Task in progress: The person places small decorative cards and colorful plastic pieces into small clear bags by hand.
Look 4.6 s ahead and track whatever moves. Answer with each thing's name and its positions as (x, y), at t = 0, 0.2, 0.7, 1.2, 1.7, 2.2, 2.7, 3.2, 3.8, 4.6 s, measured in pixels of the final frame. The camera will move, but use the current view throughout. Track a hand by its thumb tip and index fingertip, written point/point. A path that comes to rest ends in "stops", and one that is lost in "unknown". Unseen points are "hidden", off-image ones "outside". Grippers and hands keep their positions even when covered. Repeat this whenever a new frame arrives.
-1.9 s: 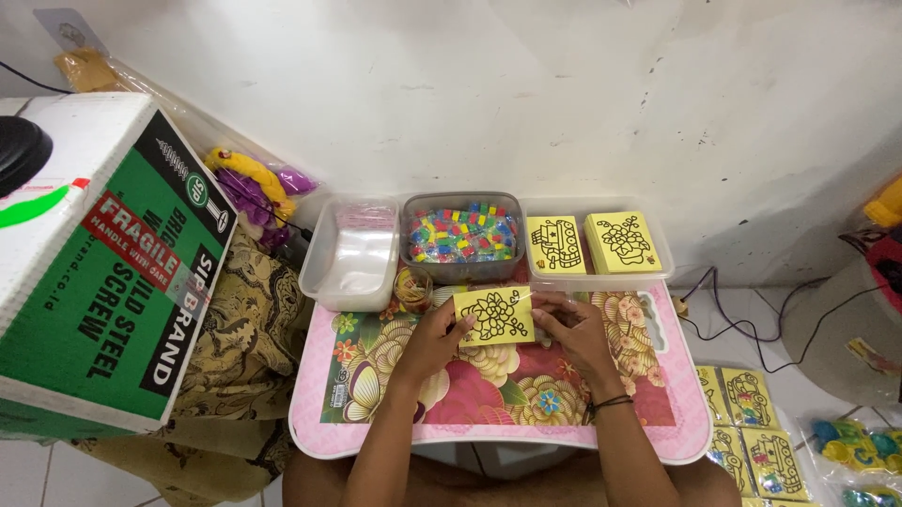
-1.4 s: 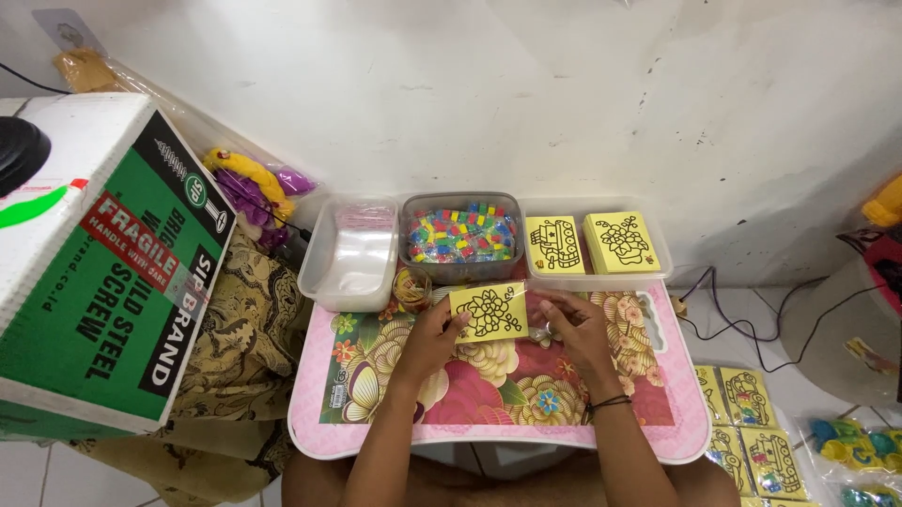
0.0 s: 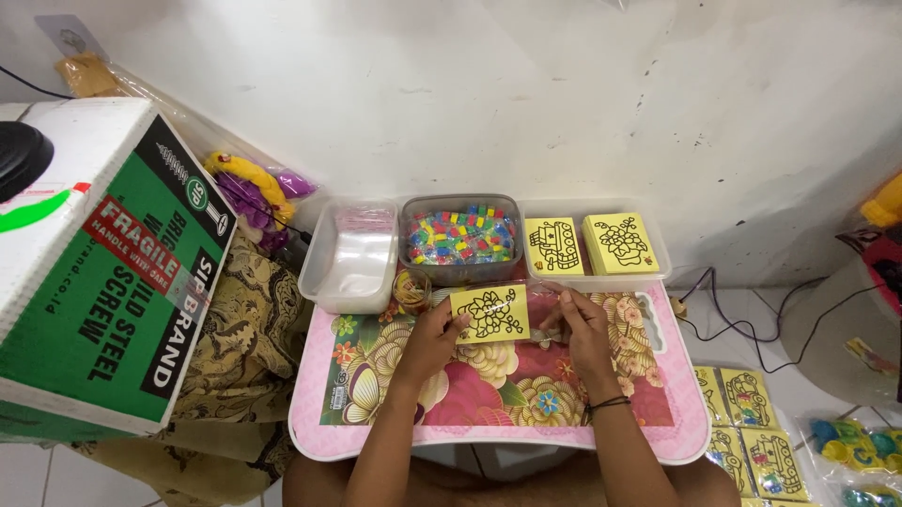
small clear plastic bag: (514, 313) (515, 312) (513, 311) (507, 309) (506, 307) (510, 309) (510, 305) (498, 304) (533, 287) (533, 285)
left hand: (462, 317)/(466, 298) (461, 317)/(466, 299) (460, 315)/(464, 301) (456, 311)/(455, 288) (458, 311)/(457, 289) (460, 312)/(459, 290) (463, 308)/(463, 291) (463, 303)/(459, 284) (451, 304)/(461, 315) (454, 302)/(455, 327)
right hand: (569, 294)/(549, 281) (568, 294)/(549, 283) (594, 291)/(561, 293) (554, 300)/(548, 310) (559, 291)/(546, 318) (545, 303)/(530, 308) (554, 298)/(547, 280) (499, 276)/(479, 263) (440, 290)/(435, 280) (432, 311)/(404, 290)

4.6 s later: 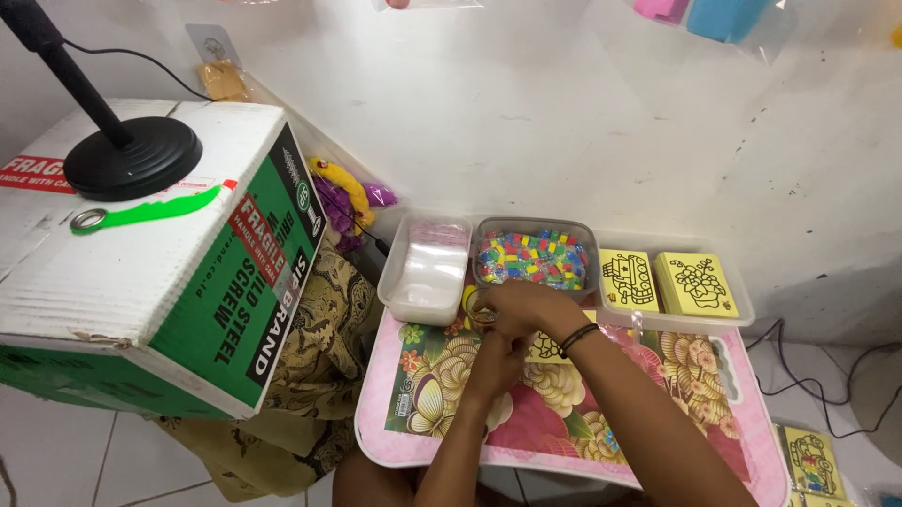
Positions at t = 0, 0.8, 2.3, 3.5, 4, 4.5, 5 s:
small clear plastic bag: (615, 330) (618, 333) (574, 346) stops
left hand: (528, 337)/(527, 362) (526, 338)/(529, 356) (525, 342)/(525, 326) stops
right hand: (507, 343)/(477, 317) (489, 325)/(478, 322) (642, 358)/(642, 353) stops

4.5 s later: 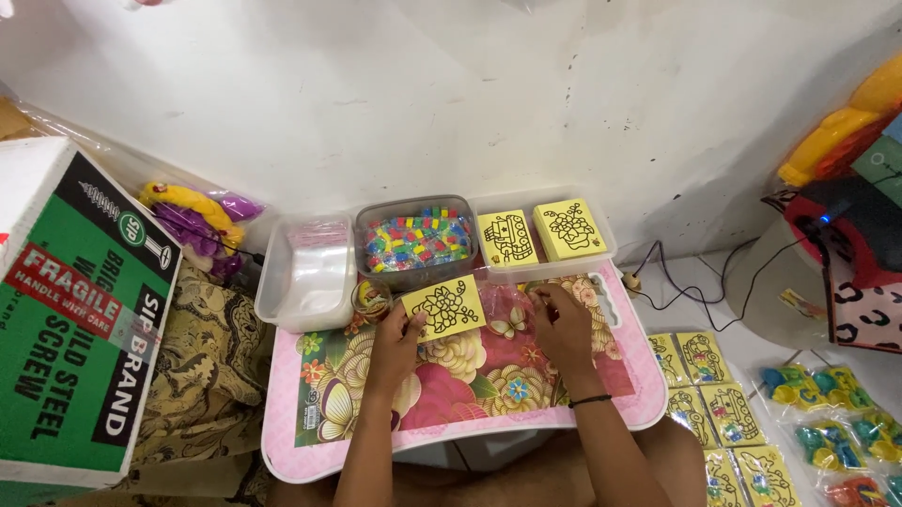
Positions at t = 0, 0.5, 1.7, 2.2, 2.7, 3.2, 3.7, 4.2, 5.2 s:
right hand: (534, 296)/(533, 294) (532, 301)/(532, 297) (536, 303)/(544, 275) (536, 293)/(532, 291) (541, 295)/(542, 296) (537, 299)/(538, 305) stops

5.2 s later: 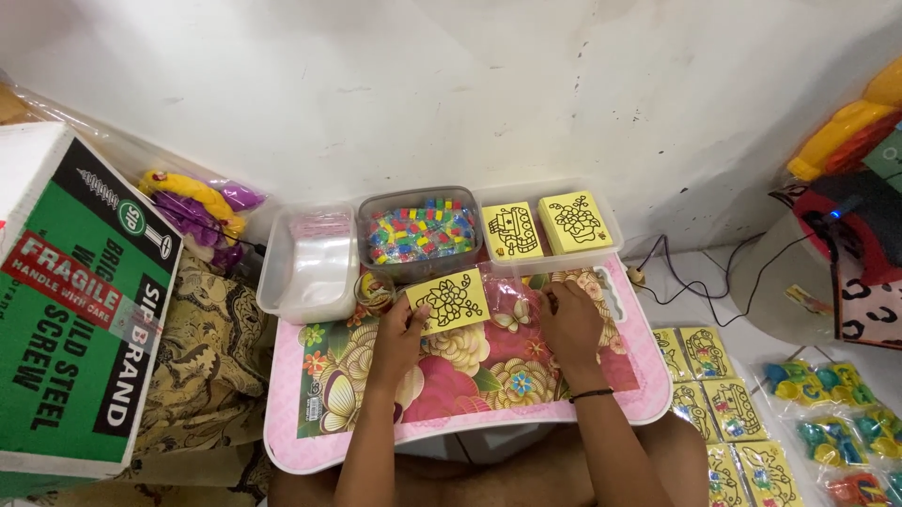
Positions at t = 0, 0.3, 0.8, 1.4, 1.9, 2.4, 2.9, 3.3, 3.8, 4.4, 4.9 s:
right hand: (543, 297)/(542, 298) (542, 297)/(544, 299) (545, 296)/(544, 290) (554, 291)/(549, 286) (554, 293)/(547, 287) (552, 295)/(547, 286) (544, 298)/(540, 290) (537, 299)/(536, 296) (545, 297)/(547, 280) (552, 288)/(541, 287) (552, 286)/(549, 281)

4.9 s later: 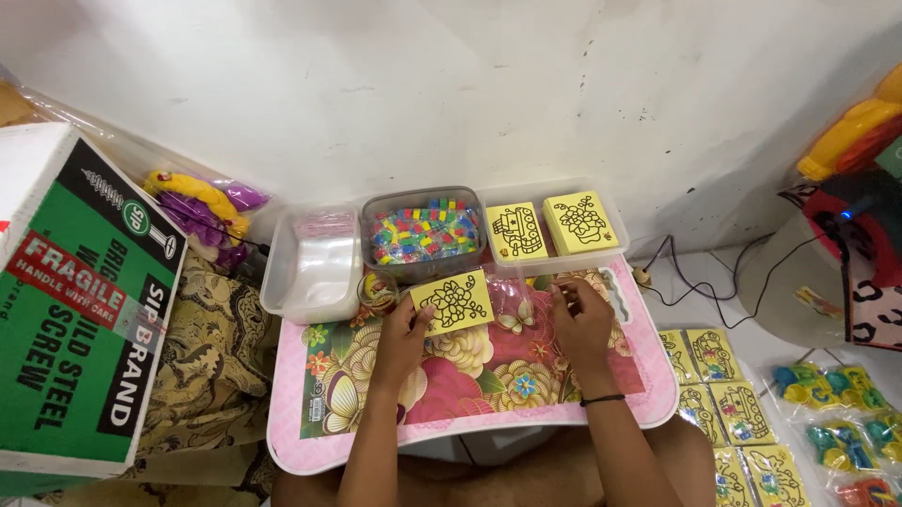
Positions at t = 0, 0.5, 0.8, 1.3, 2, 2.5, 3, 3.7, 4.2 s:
yellow flower picture card: (452, 301) (452, 303) (452, 302) (452, 303) (469, 317) (472, 316) (483, 311) (483, 315) (477, 318)
small clear plastic bag: (478, 297) (477, 298) (476, 297) (476, 297) (493, 314) (495, 311) (504, 308) (504, 310) (500, 314)
left hand: (427, 306)/(430, 293) (427, 305)/(433, 296) (427, 305)/(429, 291) (428, 306)/(430, 292) (444, 318)/(442, 298) (444, 315)/(448, 300) (467, 317)/(467, 301) (466, 319)/(467, 311) (462, 309)/(466, 309)
right hand: (556, 287)/(552, 282) (547, 290)/(542, 290) (540, 303)/(544, 303) (535, 300)/(530, 293) (519, 306)/(518, 298) (500, 317)/(497, 305) (501, 318)/(498, 310) (499, 309)/(495, 302) (498, 315)/(490, 306)

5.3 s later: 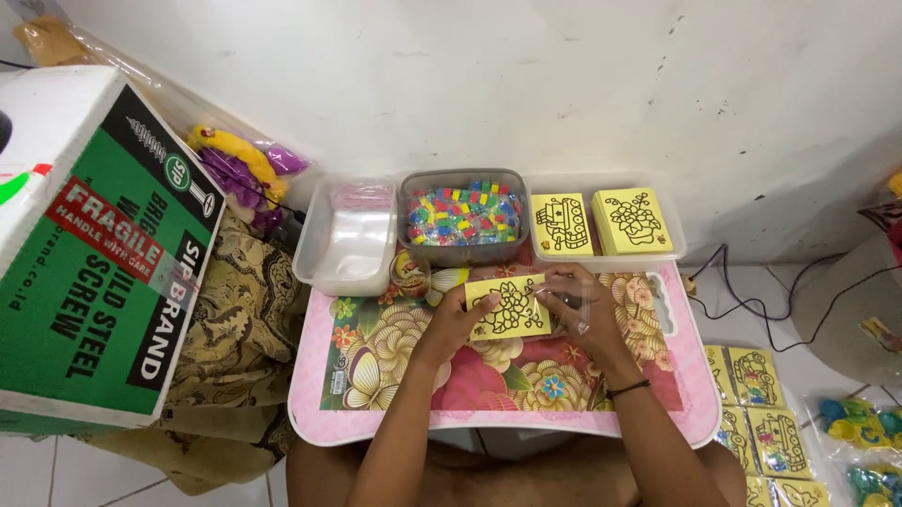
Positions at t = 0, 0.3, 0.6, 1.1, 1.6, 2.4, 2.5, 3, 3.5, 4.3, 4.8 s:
right hand: (533, 299)/(534, 290) (532, 301)/(527, 294) (537, 300)/(524, 294) (542, 302)/(522, 293) (544, 305)/(522, 294) (547, 305)/(524, 293) (547, 305)/(524, 295) (542, 308)/(519, 298) (576, 294)/(569, 314) (509, 236)/(503, 236) (480, 239)/(462, 219)

